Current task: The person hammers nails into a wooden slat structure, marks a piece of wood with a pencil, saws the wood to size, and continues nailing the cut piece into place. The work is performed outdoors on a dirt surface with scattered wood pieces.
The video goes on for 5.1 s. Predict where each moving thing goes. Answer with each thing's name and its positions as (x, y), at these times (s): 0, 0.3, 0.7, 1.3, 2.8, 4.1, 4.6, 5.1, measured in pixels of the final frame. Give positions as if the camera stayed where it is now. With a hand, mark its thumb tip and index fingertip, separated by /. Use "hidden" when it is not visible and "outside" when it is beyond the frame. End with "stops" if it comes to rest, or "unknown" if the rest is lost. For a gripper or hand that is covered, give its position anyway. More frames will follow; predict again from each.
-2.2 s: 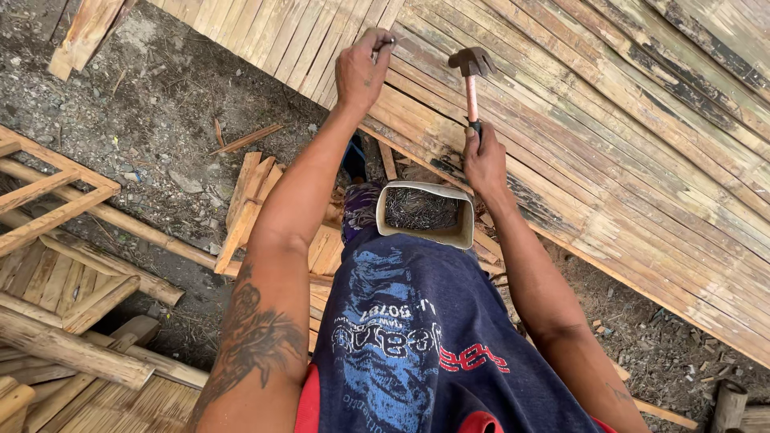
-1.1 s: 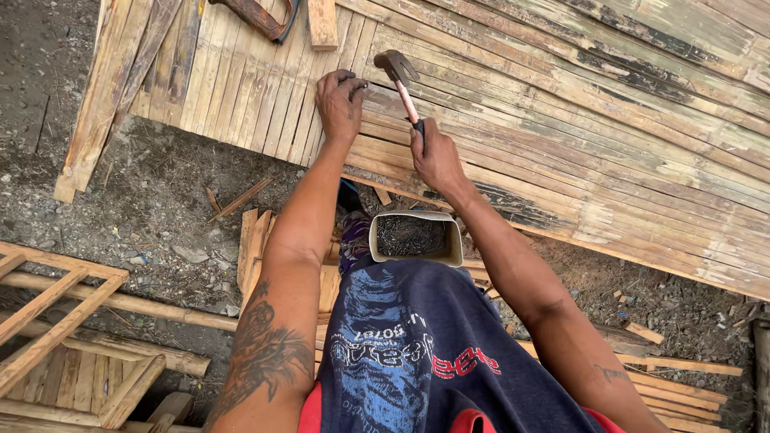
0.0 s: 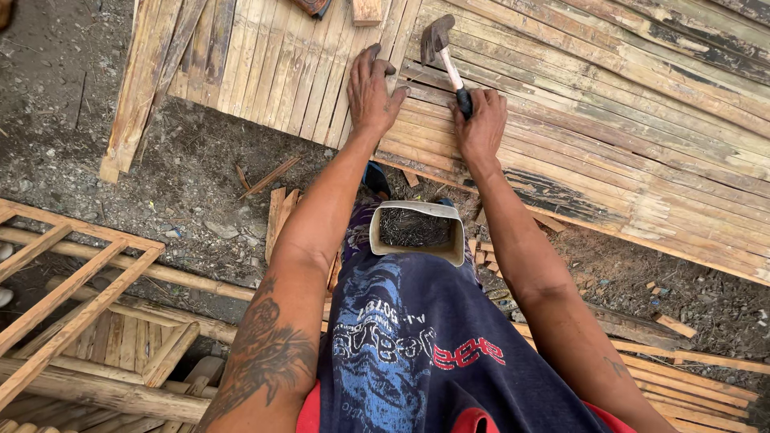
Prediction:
claw hammer: (448, 63) (457, 54) (454, 142) (462, 123) (448, 68) (553, 131) (640, 222) (706, 252)
left hand: (406, 92)/(394, 74) (416, 88)/(370, 41) (413, 84)/(363, 36) (415, 86)/(361, 42) (416, 82)/(362, 34) (486, 211)/(488, 207) (511, 248)/(499, 246) (613, 273)/(620, 276)
right hand: (452, 101)/(470, 93) (466, 110)/(485, 96) (479, 142)/(500, 137) (488, 140)/(510, 134) (458, 102)/(459, 103) (548, 165)/(542, 177) (628, 246)/(619, 251) (684, 274)/(665, 279)

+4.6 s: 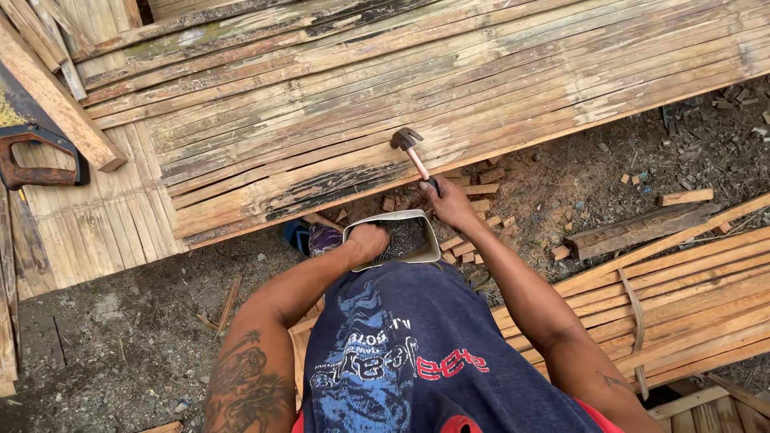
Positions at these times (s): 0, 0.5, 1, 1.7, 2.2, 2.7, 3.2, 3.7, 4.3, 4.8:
claw hammer: (415, 158) (492, 142) (480, 125) (469, 112) (463, 86) (491, 67) (460, 99) (457, 117) (426, 136) (407, 111)
left hand: (383, 242)/(377, 246) (434, 209)/(445, 207) (439, 90)/(438, 84) (437, 93)/(438, 88) (418, 101)/(404, 64) (419, 99)/(404, 61) (418, 96)/(404, 60) (412, 225)/(422, 224) (415, 227)/(415, 222) (371, 114)/(368, 108)
right hand: (419, 181)/(428, 189) (486, 171)/(487, 184) (484, 155)/(485, 162) (471, 129)/(473, 141) (474, 120)/(474, 129) (482, 113)/(476, 118) (473, 126)/(475, 132) (460, 145)/(463, 154) (433, 162)/(442, 172) (419, 147)/(422, 152)

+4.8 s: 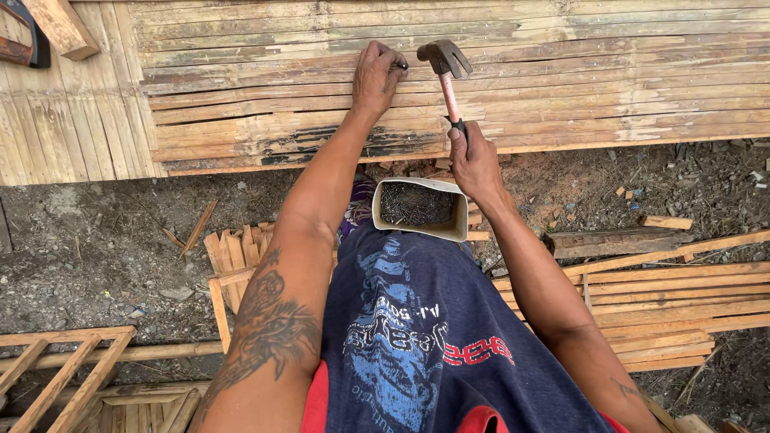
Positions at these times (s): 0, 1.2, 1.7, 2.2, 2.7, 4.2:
claw hammer: (448, 84) (458, 35) (430, 87) (428, 103) (374, 115) (233, 104)
left hand: (402, 71)/(400, 64) (378, 61)/(391, 34) (376, 72)/(388, 35) (396, 213)/(395, 214) (367, 221)/(380, 211) (124, 86)/(118, 84)
right hand: (450, 130)/(450, 135) (456, 98)/(454, 99) (447, 114)/(454, 117) (434, 138)/(441, 150) (386, 146)/(397, 155) (261, 132)/(276, 132)

